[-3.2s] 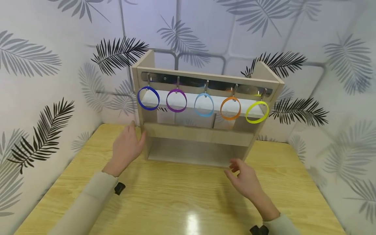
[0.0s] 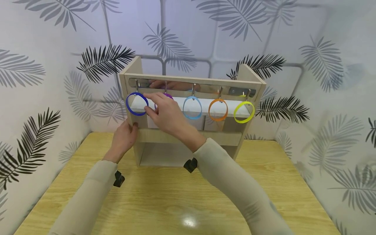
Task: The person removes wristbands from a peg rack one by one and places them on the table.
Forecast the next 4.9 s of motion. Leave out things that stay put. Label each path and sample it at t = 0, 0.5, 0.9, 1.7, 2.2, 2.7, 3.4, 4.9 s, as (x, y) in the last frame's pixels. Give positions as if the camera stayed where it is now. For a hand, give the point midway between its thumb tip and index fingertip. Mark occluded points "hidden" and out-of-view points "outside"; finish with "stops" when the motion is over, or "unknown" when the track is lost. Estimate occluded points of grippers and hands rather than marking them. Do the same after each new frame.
dark blue wristband: (137, 104) (137, 104) (135, 104) (134, 107) (141, 115) (153, 129) (157, 152) (163, 171)
right hand: (149, 103) (148, 101) (147, 102) (149, 99) (155, 110) (165, 122) (169, 144) (173, 160)

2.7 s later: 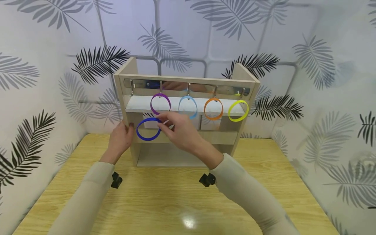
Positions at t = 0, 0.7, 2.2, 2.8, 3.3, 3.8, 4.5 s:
dark blue wristband: (149, 129) (154, 152) (160, 171) (158, 174) (157, 175) stops
right hand: (161, 122) (165, 144) (170, 160) (168, 163) (166, 164) stops

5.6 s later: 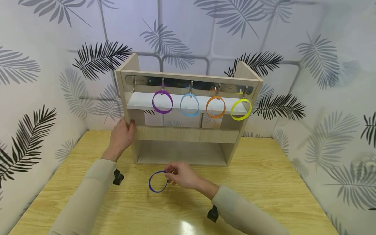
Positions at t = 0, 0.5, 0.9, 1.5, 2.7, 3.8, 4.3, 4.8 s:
right hand: (167, 170) (166, 171) (163, 174) (163, 175) (167, 172) (180, 165) (185, 161) (190, 159)

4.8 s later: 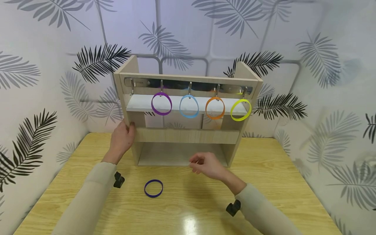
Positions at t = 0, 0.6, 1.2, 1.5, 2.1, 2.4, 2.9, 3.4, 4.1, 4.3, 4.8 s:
purple wristband: (162, 104) (162, 104) (162, 104) (162, 104) (162, 104) (161, 104) (158, 104) (157, 106) (162, 118) (165, 124) (172, 140)
right hand: (190, 161) (191, 146) (178, 126) (171, 113) (170, 102) (168, 101) (166, 100) (166, 100) (171, 109) (174, 115) (180, 130)

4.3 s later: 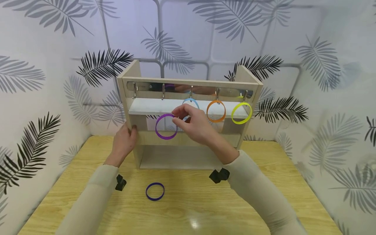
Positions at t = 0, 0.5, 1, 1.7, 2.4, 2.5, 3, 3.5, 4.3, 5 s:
purple wristband: (166, 127) (173, 143) (175, 159) (174, 166) (174, 175) (173, 175) (178, 180) (179, 185) (182, 187) (178, 188)
right hand: (175, 118) (181, 133) (182, 147) (181, 154) (179, 162) (179, 162) (180, 168) (182, 172) (186, 173) (183, 176)

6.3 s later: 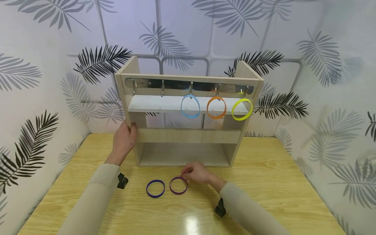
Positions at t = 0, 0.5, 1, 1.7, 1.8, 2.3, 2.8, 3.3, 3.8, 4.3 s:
right hand: (184, 170) (188, 156) (191, 143) (199, 117) (200, 114) (199, 105) stops

